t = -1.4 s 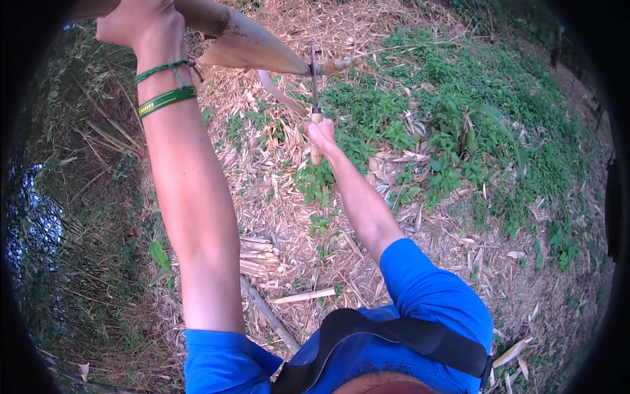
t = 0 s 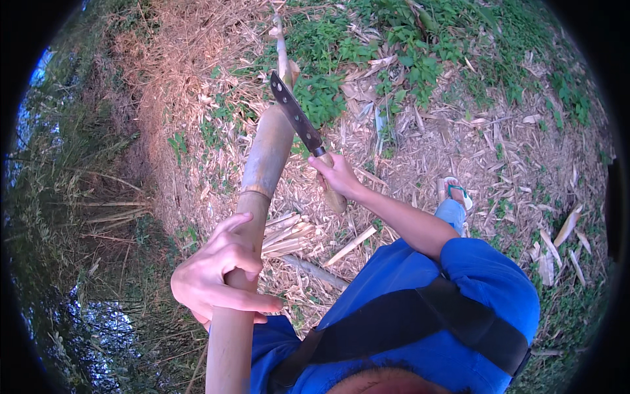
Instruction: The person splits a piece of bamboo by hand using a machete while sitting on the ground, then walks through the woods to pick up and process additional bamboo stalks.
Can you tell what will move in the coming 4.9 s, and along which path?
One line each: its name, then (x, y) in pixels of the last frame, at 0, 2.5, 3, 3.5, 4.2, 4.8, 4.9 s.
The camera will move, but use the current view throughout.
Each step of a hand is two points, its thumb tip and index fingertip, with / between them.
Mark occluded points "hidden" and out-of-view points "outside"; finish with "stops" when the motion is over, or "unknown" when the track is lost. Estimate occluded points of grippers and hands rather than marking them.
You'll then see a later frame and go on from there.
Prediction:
machete with wooden handle: (309, 138) (270, 98) (300, 174) (303, 71) (319, 209) (318, 109) (323, 122)
thick bamboo section with husk: (256, 195) (138, 191) (131, 192) (149, 140) (149, 158) (174, 169) (188, 191)
left hand: (267, 322)/(259, 305) (84, 241)/(87, 241) (69, 229)/(73, 236) (66, 175)/(69, 178) (79, 183)/(82, 191) (120, 192)/(123, 192) (137, 211)/(140, 212)
right hand: (310, 160)/(316, 168) (294, 101)/(290, 92) (298, 144)/(293, 141) (319, 79)/(317, 70) (329, 176)/(320, 174) (337, 112)/(339, 104) (339, 131)/(342, 124)

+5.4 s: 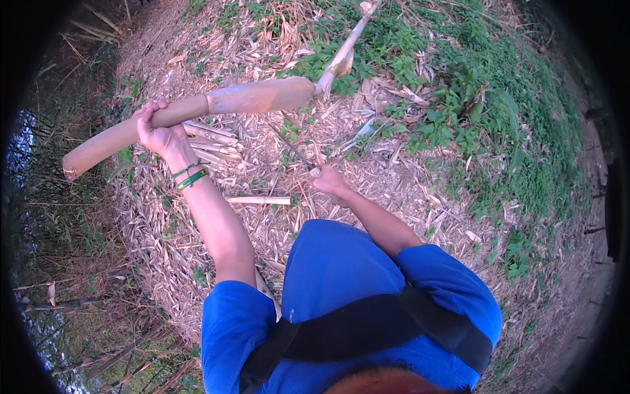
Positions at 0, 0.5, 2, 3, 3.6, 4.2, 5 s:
machete with wooden handle: (305, 163) (387, 180) (328, 233) (366, 216) (363, 208) (376, 212) (401, 192)
thick bamboo section with husk: (205, 104) (201, 206) (312, 259) (302, 253) (314, 260) (306, 264) (273, 277)
left hand: (149, 111)/(148, 114) (157, 232)/(160, 233) (298, 290)/(306, 285) (291, 300)/(286, 297) (297, 289)/(294, 285) (289, 295)/(284, 288) (271, 315)/(263, 313)
right hand: (314, 180)/(319, 172) (386, 198)/(389, 195) (316, 252)/(321, 241) (376, 237)/(380, 228) (378, 218)/(382, 213) (386, 222)/(390, 218) (405, 211)/(412, 207)

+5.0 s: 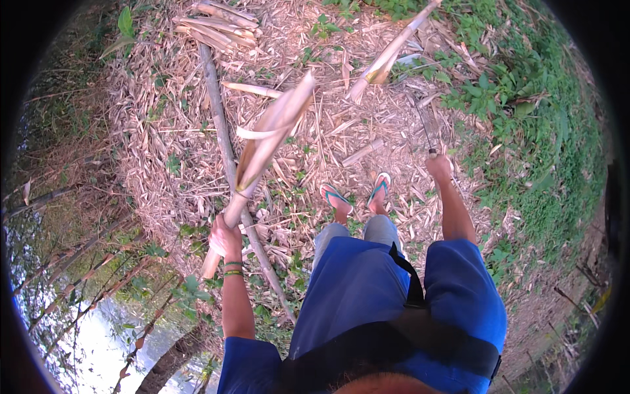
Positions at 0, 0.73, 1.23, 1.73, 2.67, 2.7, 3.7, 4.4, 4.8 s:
machete with wooden handle: (430, 138) (447, 231) (451, 209) (441, 100) (422, 65) (423, 66) (405, 77) (338, 93) (329, 118)
thick bamboo section with husk: (251, 177) (230, 118) (227, 106) stops
left hand: (232, 222)/(224, 217) (223, 131)/(216, 152) (331, 171)/(320, 176) (341, 165)/(338, 170) (361, 60)/(356, 64) (361, 60)/(356, 63) (302, 70)/(290, 67) (298, 152)/(290, 155) (301, 137)/(297, 139)
right hand: (427, 160)/(435, 160) (439, 246)/(439, 249) (442, 221)/(441, 224) (442, 105)/(441, 111) (427, 70)/(420, 69) (429, 71)/(422, 70) (404, 84)/(403, 86) (343, 90)/(340, 97) (333, 116)/(334, 123)

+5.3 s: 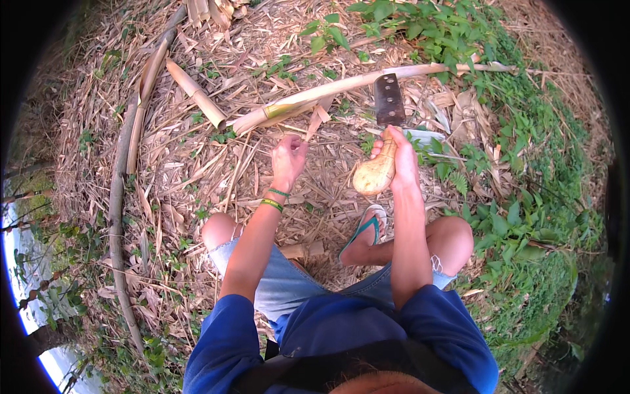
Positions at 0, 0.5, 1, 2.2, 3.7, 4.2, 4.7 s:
machete with wooden handle: (390, 120) (375, 164) (400, 157) (374, 127) (394, 135) (396, 135) (399, 129)
long tapering bamboo stalk: (356, 82) (364, 76) (364, 81) (354, 108) (352, 109) (353, 120) (349, 99)
left hand: (304, 141)/(297, 136) (356, 91)/(346, 71) (321, 100)/(315, 91) (300, 136)/(294, 125) (300, 140)/(295, 129) (305, 151)/(300, 139) (296, 127)/(292, 114)
right hand: (389, 129)/(383, 136) (374, 168)/(364, 174) (391, 163)/(386, 168) (392, 154)/(400, 149) (380, 131)/(376, 138) (379, 128)/(376, 134) (389, 131)/(392, 139)

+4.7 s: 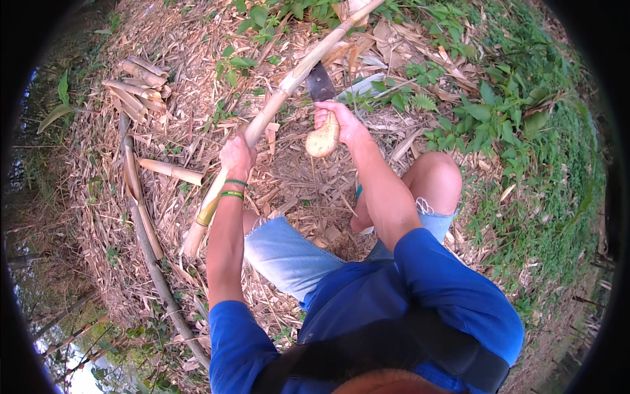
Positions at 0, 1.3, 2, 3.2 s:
machete with wooden handle: (322, 97) (251, 162) (190, 206) (258, 108)
long tapering bamboo stalk: (276, 101) (261, 107) (235, 90) (216, 136)
left hand: (250, 148)/(242, 141) (268, 101)/(261, 97) (243, 81)/(241, 79) (208, 148)/(204, 138)
right hand: (315, 104)/(322, 107) (270, 175)/(266, 180) (211, 228)/(213, 226) (250, 136)/(255, 132)

